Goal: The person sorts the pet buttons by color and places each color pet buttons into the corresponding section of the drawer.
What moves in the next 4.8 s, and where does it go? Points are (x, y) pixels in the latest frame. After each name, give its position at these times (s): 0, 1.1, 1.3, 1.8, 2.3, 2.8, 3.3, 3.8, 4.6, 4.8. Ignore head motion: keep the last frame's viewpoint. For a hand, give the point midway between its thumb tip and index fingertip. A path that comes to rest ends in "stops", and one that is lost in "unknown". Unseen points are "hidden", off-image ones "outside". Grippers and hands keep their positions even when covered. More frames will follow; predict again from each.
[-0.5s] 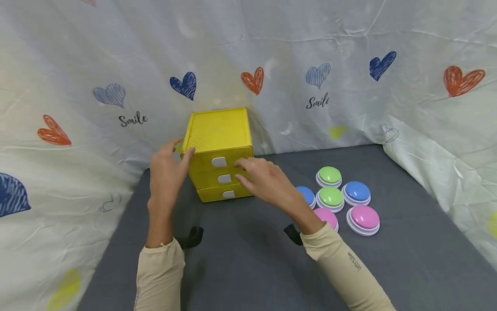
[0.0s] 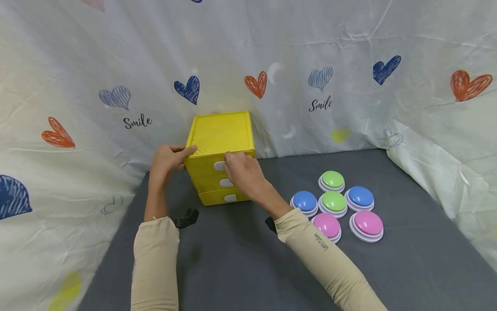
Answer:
yellow drawer with white handle: (219, 165) (216, 191) stops
blue pet button: (304, 204) (304, 204) (304, 204) (304, 204) (302, 204) (302, 203) (287, 165) (219, 166) (199, 180) (200, 179)
right hand: (213, 167) (216, 192) (220, 188) (282, 185) (283, 203) (283, 198) (269, 164) (203, 162) (184, 178) (184, 176)

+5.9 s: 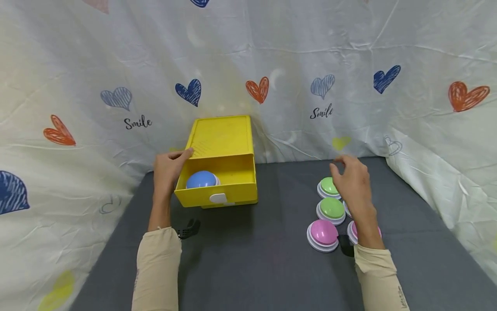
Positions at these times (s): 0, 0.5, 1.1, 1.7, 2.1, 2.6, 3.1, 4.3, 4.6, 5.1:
blue pet button: (357, 206) (357, 205) (357, 205) (360, 198) (364, 188) (357, 179) (338, 175) (252, 165) (240, 168) (231, 177)
right hand: (314, 162) (334, 195) (333, 202) (339, 193) (343, 183) (338, 173) (320, 168) (235, 161) (221, 163) (213, 178)

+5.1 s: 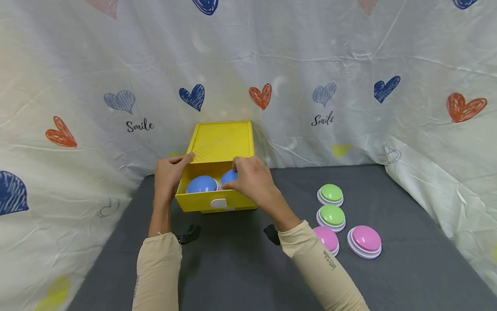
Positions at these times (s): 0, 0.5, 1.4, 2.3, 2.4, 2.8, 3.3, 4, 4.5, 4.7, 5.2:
yellow drawer with white handle: (217, 200) (217, 200) (218, 201) (219, 189) (220, 186) (221, 178) (221, 173) stops
yellow drawer with white handle: hidden hidden hidden (220, 200) (220, 200) (220, 200) (220, 200) (219, 191) (220, 193) (220, 199) (220, 211)
blue pet button: (203, 186) (203, 186) (203, 186) (206, 176) (206, 173) hidden hidden hidden hidden hidden hidden
blue pet button: (235, 181) (235, 182) (235, 182) (239, 174) (238, 171) hidden hidden hidden hidden hidden hidden
right hand: (216, 182) (212, 180) (210, 200) (213, 188) (213, 186) (212, 179) (212, 175) (214, 182) (220, 192) (220, 199) (220, 212)

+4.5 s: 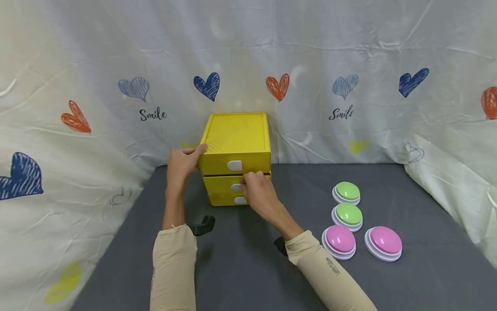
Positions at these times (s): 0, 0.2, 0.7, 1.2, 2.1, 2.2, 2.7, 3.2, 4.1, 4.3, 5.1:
yellow drawer with white handle: (236, 185) (236, 192) (235, 204) stops
right hand: (233, 185) (234, 193) (234, 206) (232, 213) (237, 208) (241, 207) (261, 205) (278, 204) (310, 227) (313, 231) (313, 234)

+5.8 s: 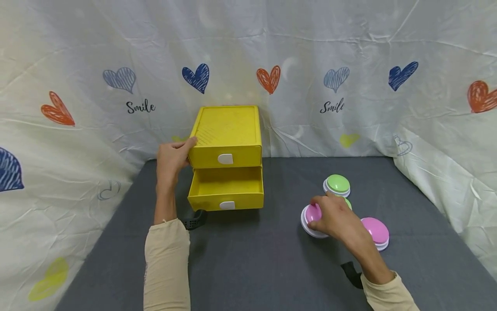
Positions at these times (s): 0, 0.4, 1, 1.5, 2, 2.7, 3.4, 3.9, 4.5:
pink pet button: (317, 219) (311, 213) (287, 197) (258, 183) (230, 177) (210, 179) (206, 186) (207, 189) (212, 188)
right hand: (294, 213) (290, 205) (266, 189) (239, 175) (211, 170) (191, 176) (185, 182) (189, 188) (194, 186)

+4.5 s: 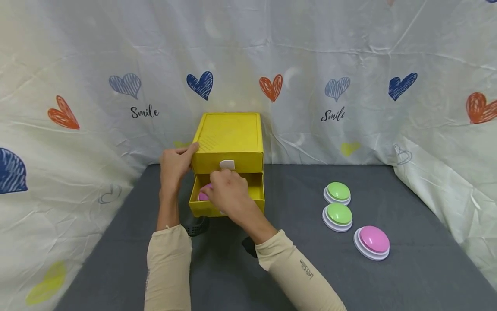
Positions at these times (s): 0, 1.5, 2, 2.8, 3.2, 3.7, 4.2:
right hand: (196, 191) (268, 187) (299, 192) (336, 220) (341, 231) (345, 234) (343, 229)

